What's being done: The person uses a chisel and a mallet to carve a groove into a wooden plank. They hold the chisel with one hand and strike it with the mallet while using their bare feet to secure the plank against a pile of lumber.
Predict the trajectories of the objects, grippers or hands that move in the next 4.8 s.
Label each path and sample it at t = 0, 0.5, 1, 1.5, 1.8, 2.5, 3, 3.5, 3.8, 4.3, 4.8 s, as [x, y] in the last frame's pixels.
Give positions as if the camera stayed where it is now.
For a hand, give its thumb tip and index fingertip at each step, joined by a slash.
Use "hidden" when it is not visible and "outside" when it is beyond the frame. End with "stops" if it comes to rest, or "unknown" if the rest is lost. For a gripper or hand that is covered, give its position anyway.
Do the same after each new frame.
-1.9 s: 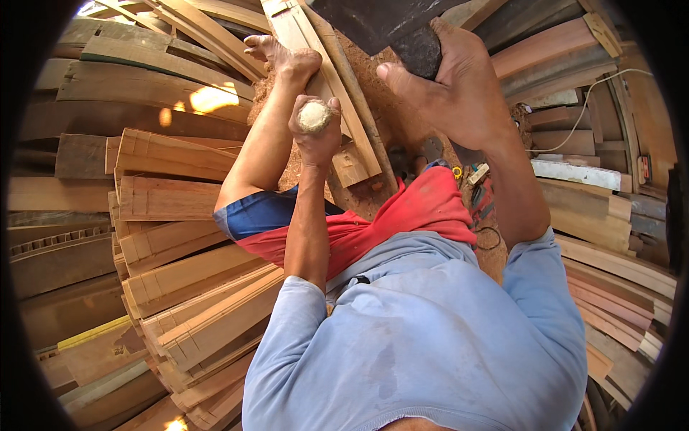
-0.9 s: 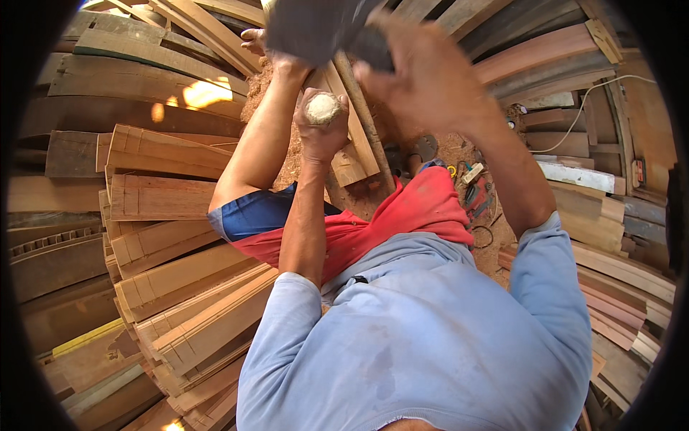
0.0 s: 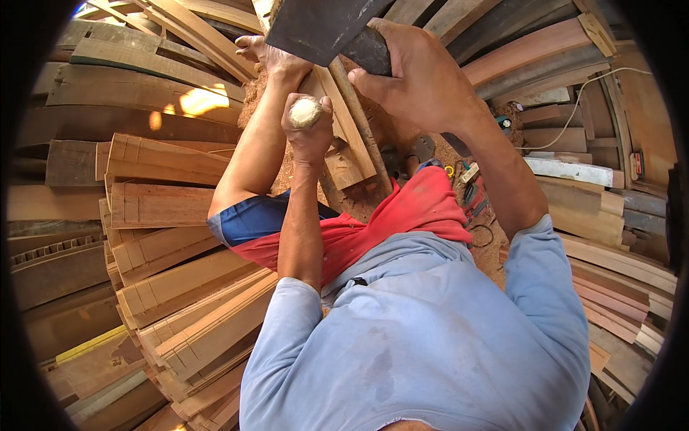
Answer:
chisel with frayed handle end: [305, 112] [319, 117] [320, 107] [320, 117] [306, 117] [314, 106] [313, 107] [313, 107] [330, 97] [323, 103] [322, 100]
dark hatchet-shaped mallet: [355, 41] [332, 56] [347, 59] [349, 77] [369, 76] [394, 59] [391, 62] [392, 60] [393, 59] [366, 55] [367, 43]
left hand: [328, 100]/[316, 105] [342, 107]/[319, 98] [340, 101]/[328, 101] [338, 107]/[328, 105] [328, 102]/[319, 100] [336, 92]/[324, 96] [334, 94]/[323, 96] [334, 92]/[323, 95] [350, 87]/[336, 88] [345, 92]/[332, 91] [344, 90]/[331, 91]
right hand: [360, 76]/[374, 40] [345, 85]/[343, 52] [359, 91]/[360, 60] [366, 103]/[365, 70] [374, 105]/[377, 73] [391, 88]/[391, 64] [385, 89]/[389, 67] [386, 87]/[391, 69] [381, 85]/[387, 66] [377, 80]/[383, 55] [373, 75]/[375, 47]

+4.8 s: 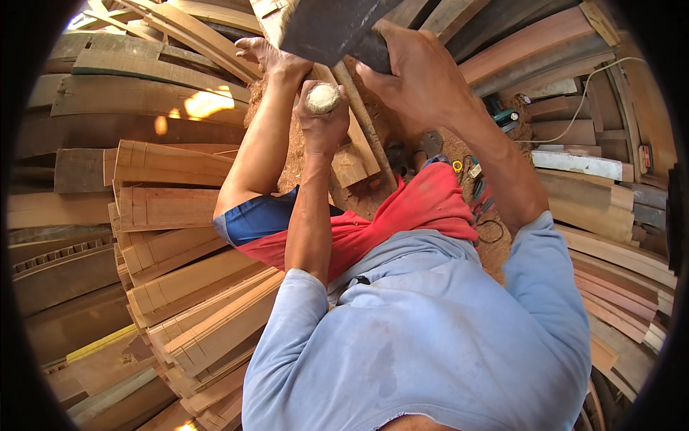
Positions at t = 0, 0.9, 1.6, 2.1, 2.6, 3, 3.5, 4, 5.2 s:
chisel with frayed handle end: [322, 99] [306, 107] [325, 126] [322, 119] [317, 115] [324, 140] [325, 120] [431, 166] [477, 192]
dark hatchet-shaped mallet: [361, 41] [350, 75] [349, 91] [360, 64] [366, 53] [352, 106] [368, 95] [433, 123] [493, 164]
left hand: [343, 88]/[330, 90] [329, 93]/[320, 87] [345, 108]/[325, 97] [343, 108]/[323, 104] [338, 105]/[318, 98] [349, 118]/[324, 108] [351, 108]/[339, 98] [453, 194]/[464, 163] [309, 150]/[285, 127]
right hand: [368, 73]/[369, 44] [365, 100]/[362, 69] [366, 105]/[358, 78] [362, 96]/[362, 61] [365, 80]/[372, 52] [371, 117]/[372, 93] [382, 121]/[382, 96] [435, 152]/[423, 138] [483, 168]/[476, 167]

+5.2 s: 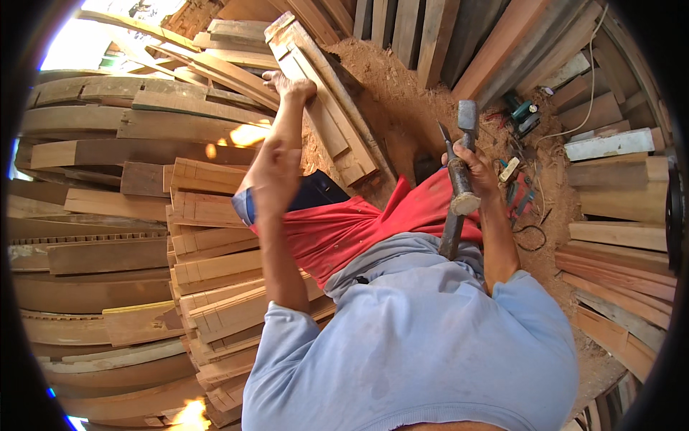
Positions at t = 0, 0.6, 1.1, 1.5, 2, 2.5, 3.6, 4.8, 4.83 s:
chisel with frayed handle end: [458, 172] [468, 178] [511, 208] [492, 190] [417, 168] [392, 172] [401, 173] [440, 164] [441, 166]
dark hatchet-shaped mallet: [467, 140] [481, 144] [530, 181] [503, 163] [420, 133] [387, 144] [398, 143] [450, 125] [451, 126]
grooved wooden plank: [325, 108] [325, 108] [316, 108] [299, 124] [305, 112] [307, 125] [304, 127] [321, 110] [320, 110]
left hand: [294, 155]/[277, 142] [265, 160]/[242, 158] [360, 175]/[328, 169] [324, 187]/[322, 193] [329, 191]/[308, 189] [293, 187]/[298, 187] [313, 194]/[317, 188] [352, 176]/[342, 177] [351, 175]/[339, 175]
right hand: [455, 146]/[453, 149] [468, 153]/[465, 156] [519, 181]/[515, 180] [496, 166]/[493, 171] [405, 147]/[411, 151] [379, 157]/[384, 160] [388, 156]/[393, 159] [434, 132]/[437, 141] [437, 135]/[440, 143]

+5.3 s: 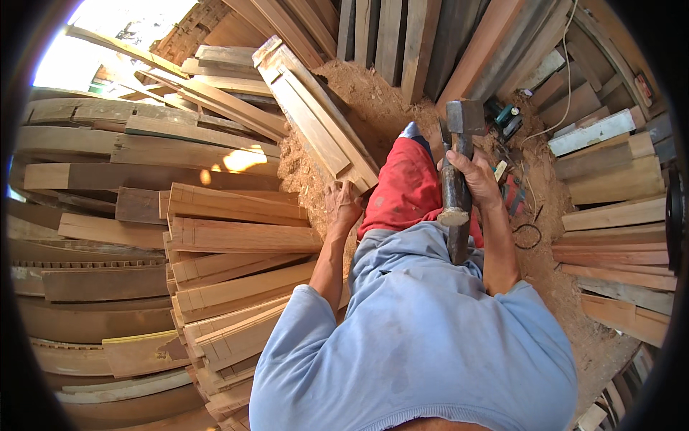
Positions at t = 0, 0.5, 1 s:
chisel with frayed handle end: [451, 183] [453, 174] [423, 156]
dark hatchet-shaped mallet: [465, 142] [467, 137] [436, 124]
grooved wooden plank: [319, 124] [347, 138] [347, 138]
left hand: [363, 199]/[350, 185] [308, 174]/[290, 165] [417, 165]/[432, 121]
right hand: [451, 153]/[448, 155] [456, 139]/[451, 147] [430, 115]/[422, 115]

